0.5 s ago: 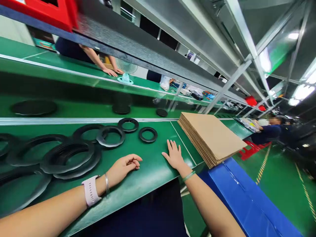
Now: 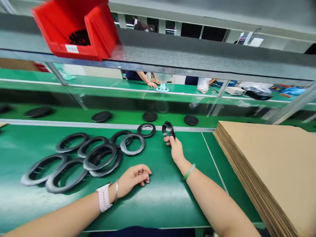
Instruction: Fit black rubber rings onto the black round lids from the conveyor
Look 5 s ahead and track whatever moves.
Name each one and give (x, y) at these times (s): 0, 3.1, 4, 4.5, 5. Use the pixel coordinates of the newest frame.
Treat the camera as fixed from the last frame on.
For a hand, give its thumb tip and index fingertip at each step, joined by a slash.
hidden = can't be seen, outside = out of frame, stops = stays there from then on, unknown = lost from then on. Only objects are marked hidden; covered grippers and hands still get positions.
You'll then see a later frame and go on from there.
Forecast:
small black rubber ring: (169, 132) (156, 135) (155, 140) (159, 145) (158, 144)
black round lid: hidden (205, 117) (205, 117) (211, 120) (200, 121)
left hand: (149, 175)/(150, 175) (166, 167)/(170, 161) (154, 146)/(157, 147) (158, 152)/(159, 152) (159, 155)/(159, 152)
right hand: (170, 137)/(165, 140) (164, 142)/(164, 140) (185, 128)/(185, 126) (209, 119)/(213, 119) (201, 119)/(203, 120)

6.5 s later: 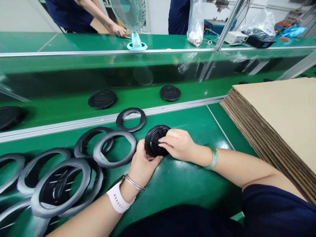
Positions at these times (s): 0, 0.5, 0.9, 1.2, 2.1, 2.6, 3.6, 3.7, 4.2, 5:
small black rubber ring: (157, 141) (158, 141) (159, 142) (161, 142) (160, 142) (157, 146) (157, 149) (157, 149) (158, 149) (186, 91)
black round lid: (159, 141) (159, 141) (160, 142) (161, 142) (161, 142) (157, 146) (157, 149) (157, 149) (158, 149) (186, 91)
left hand: (164, 154)/(153, 144) (164, 156)/(153, 146) (162, 156)/(153, 145) (163, 157)/(154, 144) (164, 156)/(153, 143) (162, 152)/(154, 139) (158, 148)/(154, 143) (158, 148)/(154, 144) (157, 146)/(153, 143) (163, 154)/(163, 149)
right hand: (161, 143)/(160, 142) (161, 144)/(161, 144) (161, 146)/(162, 145) (162, 146)/(163, 145) (162, 145)/(156, 138) (163, 133)/(162, 132) (160, 149)/(161, 137) (160, 149)/(161, 137) (162, 147)/(160, 137) (164, 123)/(156, 112)

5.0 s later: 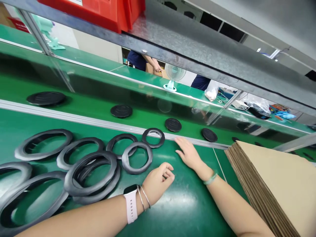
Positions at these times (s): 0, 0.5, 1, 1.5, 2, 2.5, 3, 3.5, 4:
small black rubber ring: (153, 138) (177, 144) (169, 158) (174, 182) (174, 182) (174, 178) stops
left hand: (173, 176)/(173, 172) (172, 172)/(169, 169) (171, 167)/(171, 165) (182, 210)/(181, 198) (176, 208)/(179, 198) (179, 203)/(177, 193) stops
right hand: (178, 149)/(175, 139) (179, 148)/(177, 147) (179, 166)/(175, 159) (184, 162)/(175, 160) (183, 164)/(175, 162) (182, 161)/(175, 166) stops

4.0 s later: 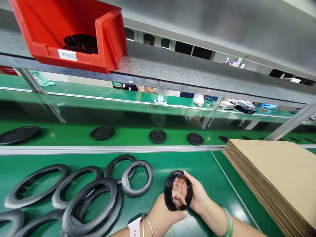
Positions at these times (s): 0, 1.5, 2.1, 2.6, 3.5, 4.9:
small black rubber ring: (178, 191) (170, 176) (176, 182) (174, 178) stops
black round lid: (224, 139) (224, 139) (218, 137) (211, 138) (178, 170) (177, 173)
left hand: (186, 217)/(184, 206) (177, 190)/(170, 184) (176, 197)/(171, 187) (174, 193)/(172, 186) (176, 189)/(168, 178) (177, 192)/(169, 180)
right hand: (182, 171)/(177, 177) (190, 156)/(187, 153) (213, 135)/(217, 135) (210, 136)/(211, 137) (178, 178)/(175, 177) (179, 179)/(171, 173)

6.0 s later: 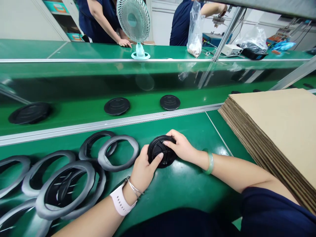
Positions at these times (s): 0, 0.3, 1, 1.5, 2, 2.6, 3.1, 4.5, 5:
small black rubber ring: (162, 151) (161, 152) (207, 91) (213, 88) stops
black round lid: (162, 151) (161, 152) (207, 91) (213, 88) stops
left hand: (161, 152)/(156, 147) (160, 152)/(156, 147) (160, 150)/(154, 142) (164, 155)/(162, 150) (168, 162)/(169, 158) (176, 190)/(183, 188) (170, 179)/(175, 180) stops
right hand: (164, 143)/(166, 140) (163, 155)/(162, 141) (194, 107)/(196, 99) (188, 112)/(194, 103) (194, 108)/(203, 102) (148, 175)/(147, 169) (154, 188)/(147, 170) (154, 181)/(148, 169) (154, 183)/(149, 170)

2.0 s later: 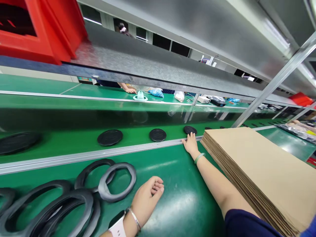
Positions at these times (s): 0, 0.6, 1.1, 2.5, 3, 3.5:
left hand: (163, 188)/(163, 185) (171, 224)/(178, 219) (165, 208)/(170, 208) (164, 208)/(168, 207) (165, 207)/(169, 206) (167, 209)/(171, 207)
right hand: (182, 139)/(189, 135) (147, 199)/(144, 195) (155, 207)/(146, 194) (154, 201)/(146, 194) stops

